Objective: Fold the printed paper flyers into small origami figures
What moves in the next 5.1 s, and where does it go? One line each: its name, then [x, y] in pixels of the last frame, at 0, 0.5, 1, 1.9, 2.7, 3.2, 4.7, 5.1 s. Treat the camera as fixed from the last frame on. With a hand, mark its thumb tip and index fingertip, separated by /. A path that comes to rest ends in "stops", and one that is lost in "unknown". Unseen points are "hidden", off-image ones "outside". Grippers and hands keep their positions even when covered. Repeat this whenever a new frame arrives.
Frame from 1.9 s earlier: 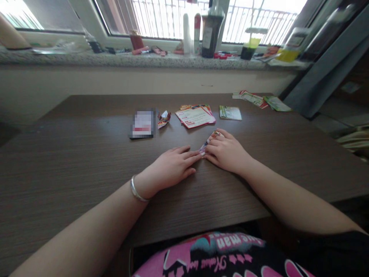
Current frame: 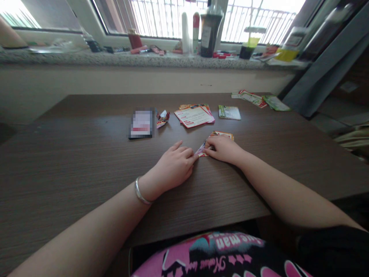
colorful printed paper flyer: [211, 142] [211, 142] [211, 142] [210, 141] [202, 136] stops
left hand: [193, 165]/[199, 159] [191, 166]/[199, 158] [188, 166]/[197, 160] [193, 165]/[201, 156] [193, 165]/[196, 157] [193, 165]/[195, 159] [191, 164]/[191, 162] [190, 164]/[191, 164]
right hand: [203, 151]/[207, 151] [203, 151]/[207, 151] [204, 151]/[207, 151] [202, 150]/[204, 149] [202, 157]/[195, 156] [203, 154]/[199, 154] [218, 142]/[219, 144] [220, 140]/[221, 143]

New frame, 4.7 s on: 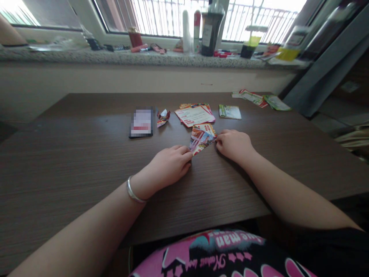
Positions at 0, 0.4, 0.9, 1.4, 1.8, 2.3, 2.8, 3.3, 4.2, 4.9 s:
colorful printed paper flyer: [202, 138] [202, 138] [202, 138] [202, 138] [202, 138] [203, 139] [200, 146] [199, 151] [198, 160] [198, 162]
left hand: [190, 163]/[191, 161] [190, 163]/[191, 163] [191, 164]/[192, 161] [190, 164]/[193, 160] [190, 163]/[193, 161] [191, 163]/[193, 162] [194, 165]/[196, 165] [191, 167]/[196, 145] [190, 169]/[190, 148] [189, 159]/[191, 144]
right hand: [218, 141]/[219, 143] [220, 139]/[221, 142] [208, 152]/[204, 151] [203, 160]/[195, 157] [208, 155]/[200, 154] [222, 143]/[218, 145] [211, 147]/[210, 140] [211, 153]/[206, 143] [211, 158]/[208, 158] [210, 172]/[199, 161]

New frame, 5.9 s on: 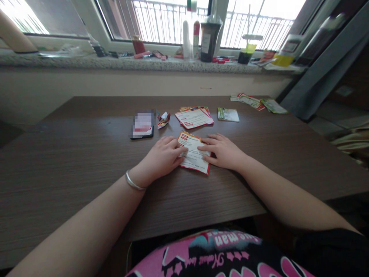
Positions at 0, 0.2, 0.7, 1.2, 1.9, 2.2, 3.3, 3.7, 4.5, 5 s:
left hand: [184, 158]/[188, 152] [186, 160]/[192, 152] [190, 166]/[197, 158] [187, 165]/[193, 161] [187, 168]/[197, 164] [188, 169]/[200, 164] [190, 170]/[202, 162] [192, 171]/[200, 162] stops
right hand: [203, 158]/[197, 149] [202, 162]/[197, 149] [205, 163]/[204, 140] [211, 155]/[206, 145] [207, 160]/[201, 155] [206, 157]/[200, 155] [204, 157]/[200, 157] [204, 154]/[202, 155] [205, 146]/[205, 146] [204, 145]/[206, 145]

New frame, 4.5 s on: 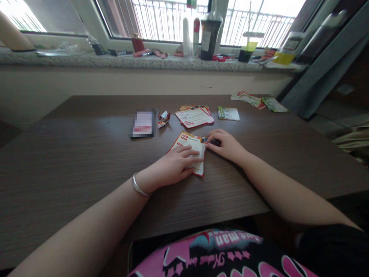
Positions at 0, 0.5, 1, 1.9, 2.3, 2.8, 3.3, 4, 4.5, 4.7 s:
colorful printed paper flyer: [190, 151] [190, 149] [190, 148] [191, 146] [192, 146] stops
left hand: [193, 170]/[203, 161] [195, 171]/[203, 160] [195, 171]/[201, 156] [196, 168]/[199, 153] [196, 167]/[200, 152] [196, 167]/[199, 153] [196, 167]/[203, 156] stops
right hand: [206, 145]/[206, 145] [205, 144]/[207, 144] [206, 145]/[209, 146] [203, 146]/[210, 139] [203, 144]/[210, 135] [205, 142]/[204, 135] [208, 142]/[211, 141] [205, 143]/[209, 140] [208, 138]/[212, 145] [205, 143]/[210, 145]

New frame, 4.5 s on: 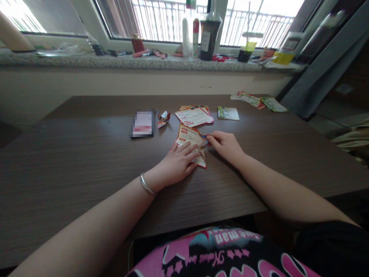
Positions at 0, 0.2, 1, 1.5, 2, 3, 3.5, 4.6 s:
left hand: [196, 164]/[203, 155] [197, 164]/[203, 155] [197, 165]/[202, 153] [197, 170]/[194, 136] [197, 163]/[195, 132] [192, 147]/[188, 140] [191, 146]/[193, 141] [192, 146]/[193, 144]
right hand: [207, 138]/[211, 145] [205, 143]/[210, 144] [203, 145]/[209, 144] [204, 143]/[202, 139] [202, 147]/[200, 145] [199, 152]/[197, 145] [201, 147]/[201, 146] [202, 146]/[203, 146]

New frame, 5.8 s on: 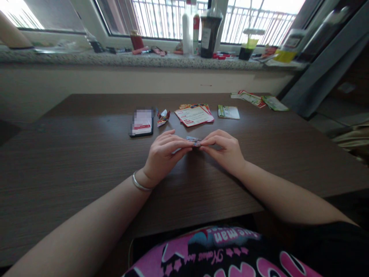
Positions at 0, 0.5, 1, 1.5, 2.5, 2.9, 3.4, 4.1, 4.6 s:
left hand: [191, 150]/[193, 147] [193, 152]/[193, 151] [192, 150]/[190, 151] [193, 152]/[194, 151] [192, 152]/[191, 156] [190, 152]/[192, 152] [182, 146]/[186, 146] [179, 147]/[188, 147] [176, 145]/[186, 143]
right hand: [201, 148]/[201, 147] [198, 150]/[199, 151] [199, 149]/[198, 150] [198, 151]/[197, 152] [199, 149]/[200, 152] [202, 147]/[204, 150] [201, 147]/[201, 147] [205, 144]/[202, 125] [205, 145]/[201, 144]

